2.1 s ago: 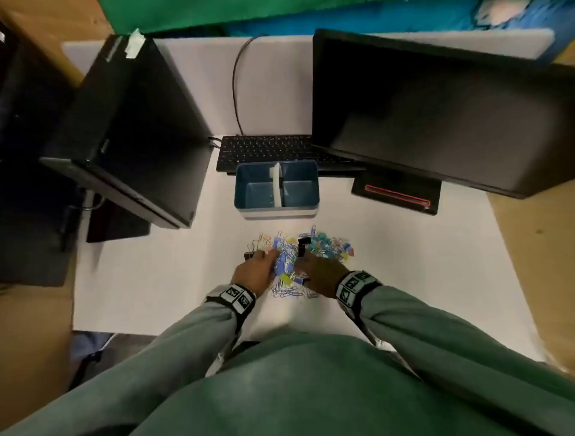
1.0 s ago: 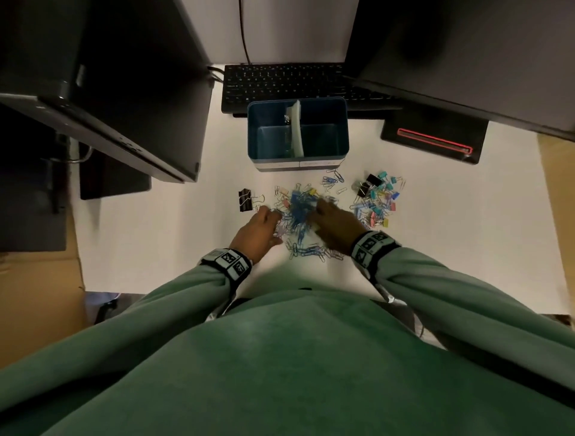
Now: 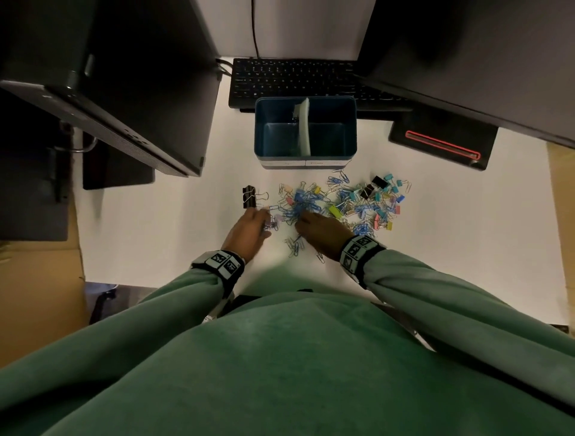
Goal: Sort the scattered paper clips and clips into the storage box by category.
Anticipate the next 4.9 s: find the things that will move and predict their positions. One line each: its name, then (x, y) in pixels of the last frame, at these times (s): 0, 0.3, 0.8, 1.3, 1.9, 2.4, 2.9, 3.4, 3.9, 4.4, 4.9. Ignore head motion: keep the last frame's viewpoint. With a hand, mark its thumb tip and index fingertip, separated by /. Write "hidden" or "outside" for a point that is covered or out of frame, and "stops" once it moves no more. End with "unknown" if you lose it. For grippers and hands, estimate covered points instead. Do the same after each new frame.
large black binder clip: (249, 197) (249, 197) (249, 197) (249, 197) (249, 196) (249, 197) (249, 197) hidden hidden hidden (231, 188)
bunch of blue paper clips: hidden hidden hidden hidden hidden (302, 211) (282, 130) (278, 133) stops
left hand: (266, 235)/(267, 221) (271, 234)/(276, 228) (265, 211)/(266, 206) (284, 216)/(283, 206) (256, 230)/(251, 213) (287, 229)/(289, 219) (284, 223)/(283, 224) (281, 157)/(279, 145) (259, 206)/(259, 194) (248, 198)/(247, 183) (250, 209)/(247, 203)
right hand: (315, 238)/(304, 231) (314, 203)/(312, 201) (297, 154)/(295, 149) (318, 214)/(315, 213) (314, 227)/(295, 204) (313, 217)/(310, 216) (290, 137)/(288, 136) (296, 208)/(290, 193) (305, 198)/(298, 188) (315, 194)/(304, 182) (311, 231)/(290, 215)

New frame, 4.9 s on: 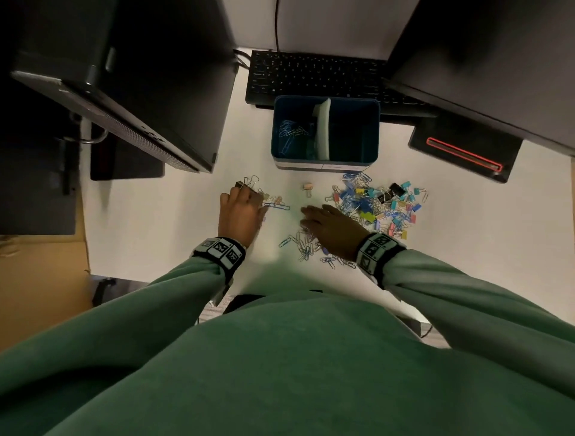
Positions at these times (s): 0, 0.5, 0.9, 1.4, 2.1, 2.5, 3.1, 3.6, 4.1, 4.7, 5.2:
left hand: (263, 210)/(259, 204) (258, 207)/(263, 200) (267, 205)/(262, 197) (288, 225)/(288, 214) (309, 255)/(302, 220) (305, 231)/(304, 224) (297, 179)/(296, 175) (286, 177)/(289, 177) (295, 240)/(299, 208) (309, 230)/(311, 228) (304, 185)/(307, 182)
right hand: (324, 236)/(303, 218) (296, 196)/(292, 190) (292, 204)/(278, 190) (317, 205)/(297, 184) (336, 248)/(323, 229) (336, 237)/(331, 215) (332, 225)/(332, 226) (303, 130)/(302, 131) (323, 213)/(318, 210) (340, 241)/(337, 230) (341, 195)/(341, 195)

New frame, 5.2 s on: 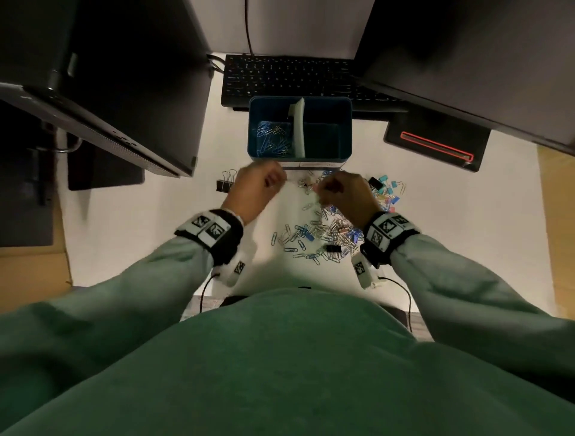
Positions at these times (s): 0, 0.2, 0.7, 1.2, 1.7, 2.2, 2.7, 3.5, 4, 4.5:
small blue binder clip: (308, 236) (308, 236) (308, 236) (308, 236) (308, 236) (311, 238) (298, 229) (264, 207) stops
left hand: (282, 183)/(285, 180) (270, 144)/(271, 130) (292, 243)/(290, 226) (285, 228)/(285, 226) (272, 144)/(273, 130) (310, 239)/(311, 234) (279, 227)/(270, 202) (286, 228)/(287, 226) (267, 141)/(271, 137) (308, 199)/(314, 177)
right hand: (320, 191)/(320, 191) (303, 195)/(302, 183) (318, 220)/(318, 221) (277, 138)/(278, 136) (320, 237)/(318, 215) (332, 227)/(329, 215) (303, 232)/(302, 202) (310, 194)/(309, 191) (299, 161)/(298, 157) (352, 235)/(340, 225)

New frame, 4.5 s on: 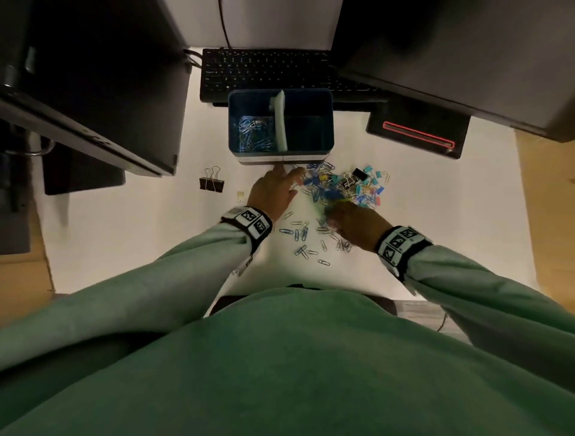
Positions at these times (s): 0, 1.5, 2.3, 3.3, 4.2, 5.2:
left hand: (293, 193)/(298, 171) (296, 189)/(309, 166) (274, 210)/(281, 192) (281, 242)/(271, 202) (281, 221)/(283, 221) (280, 215)/(265, 204)
right hand: (338, 227)/(326, 218) (343, 212)/(328, 195) (324, 222)/(310, 211) (307, 238)/(299, 207) (303, 223)/(297, 208) (274, 157)/(265, 141)

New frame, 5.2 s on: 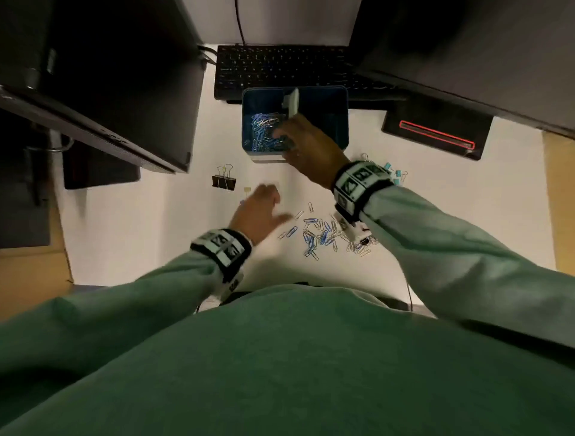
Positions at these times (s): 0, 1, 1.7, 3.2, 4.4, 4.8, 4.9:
left hand: (292, 215)/(277, 203) (291, 215)/(290, 213) (277, 216)/(271, 208) (260, 148)/(263, 141) (303, 213)/(310, 208) (299, 212)/(303, 208) (302, 196)/(303, 197)
right hand: (287, 156)/(278, 140) (322, 215)/(320, 215) (316, 203)/(314, 191) (282, 139)/(284, 134) (338, 230)/(327, 218) (329, 214)/(327, 210) (328, 214)/(326, 203)

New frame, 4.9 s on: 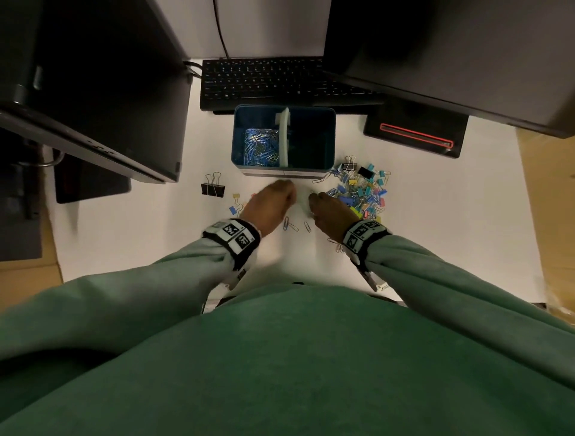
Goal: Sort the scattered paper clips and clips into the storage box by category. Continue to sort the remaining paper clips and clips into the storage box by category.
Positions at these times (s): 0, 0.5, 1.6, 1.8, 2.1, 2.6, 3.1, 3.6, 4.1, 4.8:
left hand: (289, 200)/(290, 200) (295, 230)/(281, 213) (288, 229)/(285, 224) (291, 230)/(289, 225) (305, 226)/(305, 221) (263, 165)/(264, 167) (263, 173)/(265, 172) (347, 251)/(332, 217) (339, 232)/(333, 216) (308, 218)/(307, 216)
right hand: (316, 216)/(313, 206) (319, 221)/(310, 210) (323, 217)/(324, 216) (320, 224)/(326, 218) (322, 222)/(322, 224) (289, 166)/(291, 168) (337, 197)/(338, 190) (363, 236)/(356, 213) (385, 214)/(383, 210) (345, 227)/(333, 211)

